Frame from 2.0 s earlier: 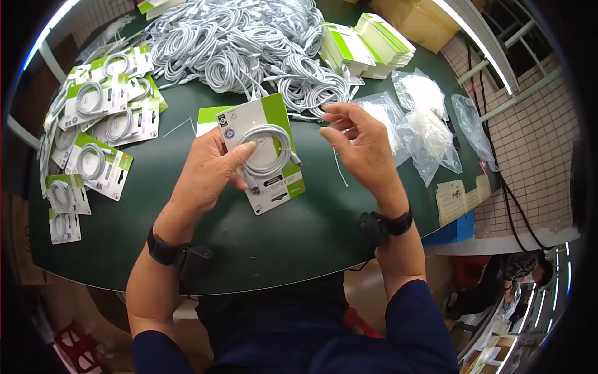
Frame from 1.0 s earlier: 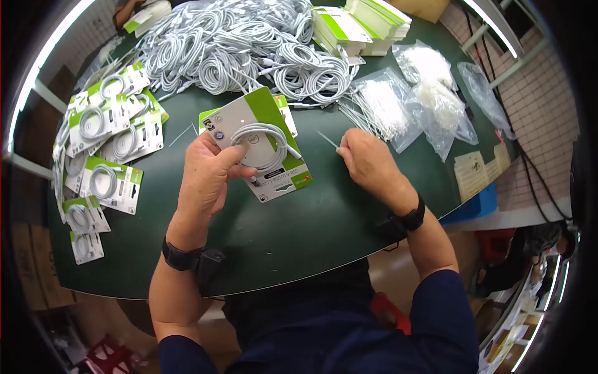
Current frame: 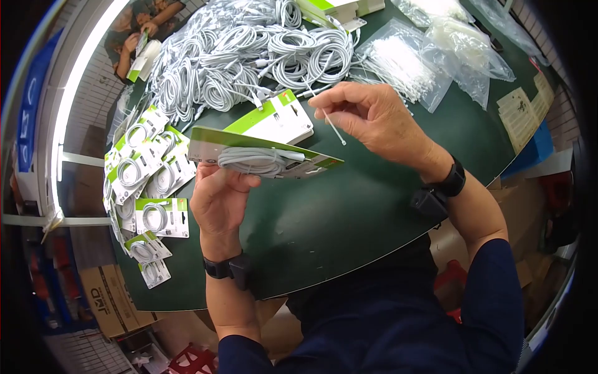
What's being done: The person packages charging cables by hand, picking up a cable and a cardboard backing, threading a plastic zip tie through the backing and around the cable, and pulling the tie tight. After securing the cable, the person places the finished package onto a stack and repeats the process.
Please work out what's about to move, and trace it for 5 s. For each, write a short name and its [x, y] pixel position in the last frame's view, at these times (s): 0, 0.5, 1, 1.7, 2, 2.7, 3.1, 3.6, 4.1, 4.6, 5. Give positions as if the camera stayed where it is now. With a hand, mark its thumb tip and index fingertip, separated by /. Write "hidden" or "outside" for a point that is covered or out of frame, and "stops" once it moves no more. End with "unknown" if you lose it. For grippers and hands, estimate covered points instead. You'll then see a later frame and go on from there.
green and white backing card: [262, 152] [238, 165] [239, 148] [247, 155] [247, 156] [253, 158] [274, 190] [268, 184] [278, 184] stops
coiled white charging cable: [254, 161] hidden hidden hidden hidden hidden hidden [278, 195] [281, 185] [281, 181] [279, 174]
white plastic zip tie: [327, 118] [327, 123] [301, 109] [330, 162] [311, 171] [305, 175] [327, 181] [277, 200] [285, 181] [289, 166] [285, 178]
left hand: [219, 173]/[222, 138] [248, 181]/[224, 174] [259, 163]/[237, 159] [272, 167]/[251, 165] [274, 170]/[254, 169] [283, 176]/[264, 173] [293, 205]/[280, 198] [251, 179]/[253, 166] [243, 159]/[254, 141] [260, 164]/[263, 142] [253, 158]/[260, 139]
right hand: [328, 117]/[313, 111] [320, 115]/[307, 116] [303, 110]/[292, 110] [301, 174]/[297, 162] [295, 177]/[290, 170] [298, 179]/[289, 175] [315, 206]/[304, 194] [300, 142]/[297, 123] [295, 167]/[275, 176] [288, 161]/[281, 161] [289, 184]/[284, 186]

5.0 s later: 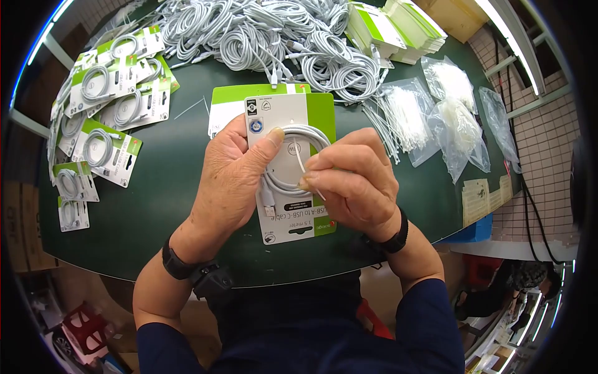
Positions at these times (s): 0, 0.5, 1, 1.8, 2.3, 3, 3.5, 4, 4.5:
green and white backing card: [292, 166] [296, 160] [295, 160] [310, 175] [307, 172] [308, 172] [308, 171] [307, 176] [307, 178]
coiled white charging cable: [294, 161] [301, 161] [301, 162] [309, 177] [306, 174] [307, 174] [308, 177] stops
white plastic zip tie: [303, 168] [305, 170] [303, 170] [326, 136] [316, 158] [315, 157] [321, 166] stops
left hand: [280, 131]/[289, 116] [285, 138]/[289, 116] [286, 137]/[288, 116] [304, 156]/[303, 132] [299, 153]/[300, 130] [301, 153]/[300, 131] [306, 161]/[303, 136] stops
right hand: [305, 176]/[313, 176] [302, 191]/[316, 191] [300, 197]/[316, 198] [324, 141]/[327, 128] [322, 175]/[316, 172] [325, 166]/[317, 160] [324, 154]/[321, 145] stops

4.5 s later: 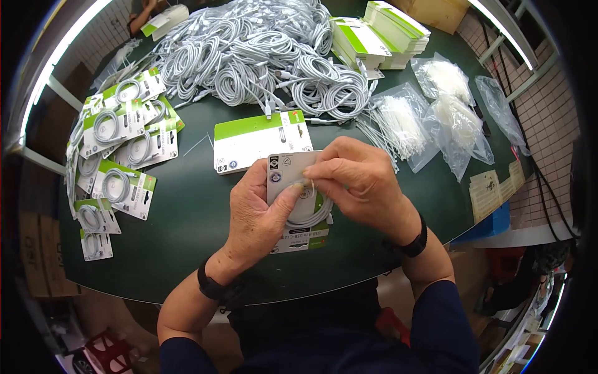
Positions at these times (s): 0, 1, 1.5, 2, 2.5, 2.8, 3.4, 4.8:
green and white backing card: [301, 200] [308, 204] [302, 215] [272, 179] [262, 176] [264, 176] [268, 177] [285, 192]
coiled white charging cable: [305, 202] [315, 214] [307, 224] [267, 176] [264, 175] [266, 173] [268, 174] [288, 192]
white plastic zip tie: [312, 188] [320, 204] [305, 203] hidden hidden hidden hidden hidden
left hand: [299, 186]/[293, 162] [308, 204]/[303, 169] [307, 208]/[295, 177] [248, 148]/[244, 138] [241, 152]/[236, 141] [240, 150]/[240, 136] [243, 153]/[242, 139] [279, 167]/[265, 154]
right hand: [315, 179]/[308, 168] [323, 177]/[323, 181] [306, 161]/[323, 160] [313, 168]/[327, 165] [308, 185]/[320, 192] [321, 182]/[335, 193] [323, 176]/[338, 182] [302, 175]/[295, 165]

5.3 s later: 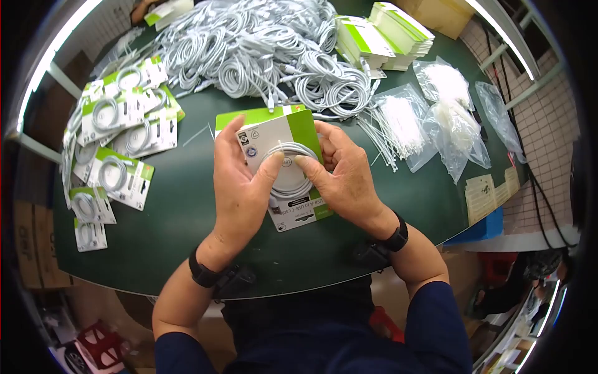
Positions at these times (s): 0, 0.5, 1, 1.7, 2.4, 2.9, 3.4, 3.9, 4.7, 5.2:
green and white backing card: [286, 168] [298, 166] [304, 158] [317, 162] [187, 111] [116, 112] stops
coiled white charging cable: [290, 170] [298, 162] [305, 150] [321, 156] [177, 99] [109, 111] stops
coiled white charging cable: hidden hidden hidden hidden hidden hidden hidden [359, 88] [354, 86] [360, 48]
left hand: [281, 153]/[262, 126] [303, 192]/[309, 182] [305, 182]/[308, 166] [305, 187]/[304, 165] [164, 123]/[168, 120] [133, 112]/[134, 108] [287, 102]/[285, 95] [353, 113]/[346, 96] [349, 119]/[344, 112] [361, 49]/[359, 52]
right hand: [302, 160]/[311, 124] [315, 149]/[322, 121] [327, 137]/[331, 112] [328, 147]/[331, 116] [321, 147]/[326, 112] [307, 167]/[302, 144] [315, 157]/[314, 144] [309, 182]/[325, 180] [307, 194]/[331, 189] [306, 190]/[328, 188]

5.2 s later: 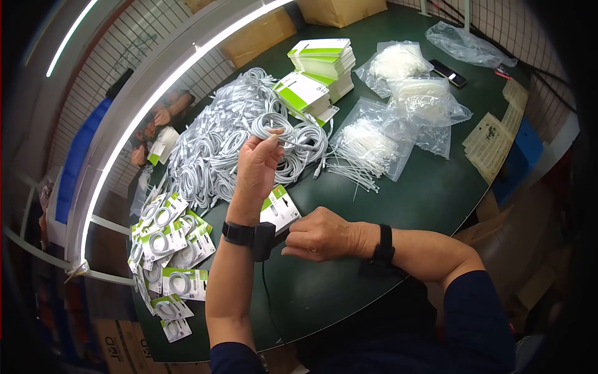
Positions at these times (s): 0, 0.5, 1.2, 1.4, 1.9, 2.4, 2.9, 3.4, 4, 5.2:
coiled white charging cable: [274, 130] [267, 204] [274, 243] [275, 251] [285, 267] [286, 255] [277, 239] [276, 242] [273, 248] [279, 233]
left hand: [272, 133]/[275, 134] [257, 212]/[268, 214] [244, 235]/[268, 225] [244, 237]/[271, 227] [289, 263]/[287, 247] [289, 255]/[278, 237] [313, 254]/[284, 223] [299, 257]/[295, 246] [289, 264]/[286, 259] [280, 253]/[281, 249]
right hand: [288, 253]/[302, 246] [288, 207]/[278, 215] [279, 225]/[276, 240] [281, 233]/[285, 252] [290, 267]/[303, 272] [289, 258]/[300, 263] [281, 235]/[292, 249] [281, 232]/[274, 221] [295, 259]/[280, 251] [295, 244]/[283, 236]

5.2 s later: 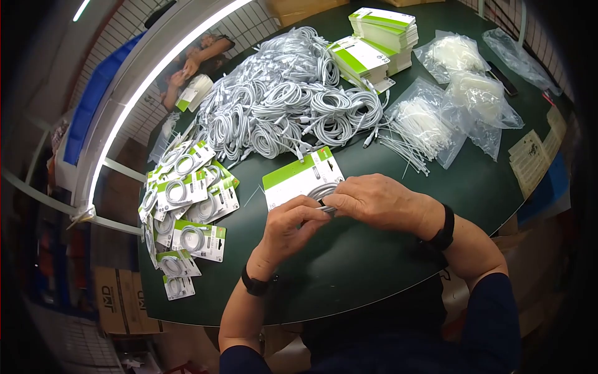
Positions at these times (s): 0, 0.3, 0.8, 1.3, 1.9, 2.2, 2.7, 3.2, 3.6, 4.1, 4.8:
coiled white charging cable: [327, 197] [330, 183] [344, 165] [350, 150] [319, 198] [319, 191] [310, 228] [311, 202] [312, 196] [312, 208] [315, 212]
green and white backing card: [301, 178] [301, 178] [309, 176] [302, 171] [331, 219] [318, 224] [314, 241] [319, 207] [317, 202] [317, 214] [319, 217]
left hand: [321, 221]/[324, 217] [315, 210]/[311, 196] [307, 205]/[298, 165] [294, 192]/[293, 175] [326, 228]/[322, 227] [321, 248]/[314, 238] [305, 246]/[320, 240] [318, 223]/[326, 211] [311, 213]/[320, 198] [304, 208]/[307, 198] [305, 208]/[310, 200]
right hand: [341, 213]/[332, 202] [345, 203]/[337, 190] [353, 183]/[349, 170] [358, 169]/[351, 156] [332, 214]/[316, 207] [334, 206]/[320, 200] [329, 240]/[312, 241] [333, 221]/[314, 217] [328, 224]/[315, 213] [330, 232]/[318, 223] [335, 232]/[322, 228]

